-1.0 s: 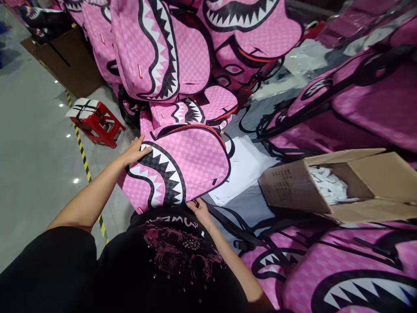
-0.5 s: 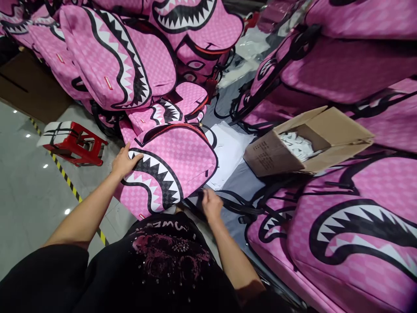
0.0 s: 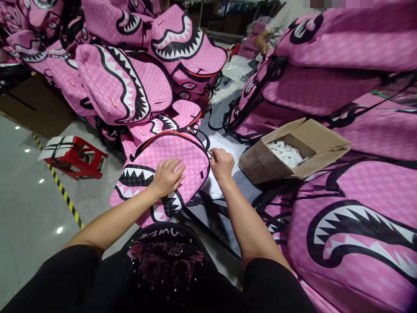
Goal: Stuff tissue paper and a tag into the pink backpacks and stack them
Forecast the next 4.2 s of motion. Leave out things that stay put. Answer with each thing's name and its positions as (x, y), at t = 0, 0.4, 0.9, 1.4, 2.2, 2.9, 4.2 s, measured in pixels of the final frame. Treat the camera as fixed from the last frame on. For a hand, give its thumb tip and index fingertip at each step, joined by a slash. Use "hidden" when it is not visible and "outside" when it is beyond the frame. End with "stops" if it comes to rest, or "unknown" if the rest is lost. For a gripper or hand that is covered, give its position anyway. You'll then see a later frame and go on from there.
pink shark-mouth backpack: (163, 174) (169, 174) (170, 173) (170, 174) (165, 175) (163, 179) (108, 199)
left hand: (176, 171)/(176, 161) (177, 143)/(168, 128) (178, 145)/(168, 128) (172, 143)/(167, 132) (139, 167)/(133, 158) (136, 164)/(139, 158) (102, 207)/(102, 208)
right hand: (213, 153)/(210, 151) (203, 174)/(205, 173) (202, 173)/(202, 175) (208, 169)/(208, 167) (207, 151)/(210, 157) (138, 169)/(136, 166) (107, 199)/(104, 199)

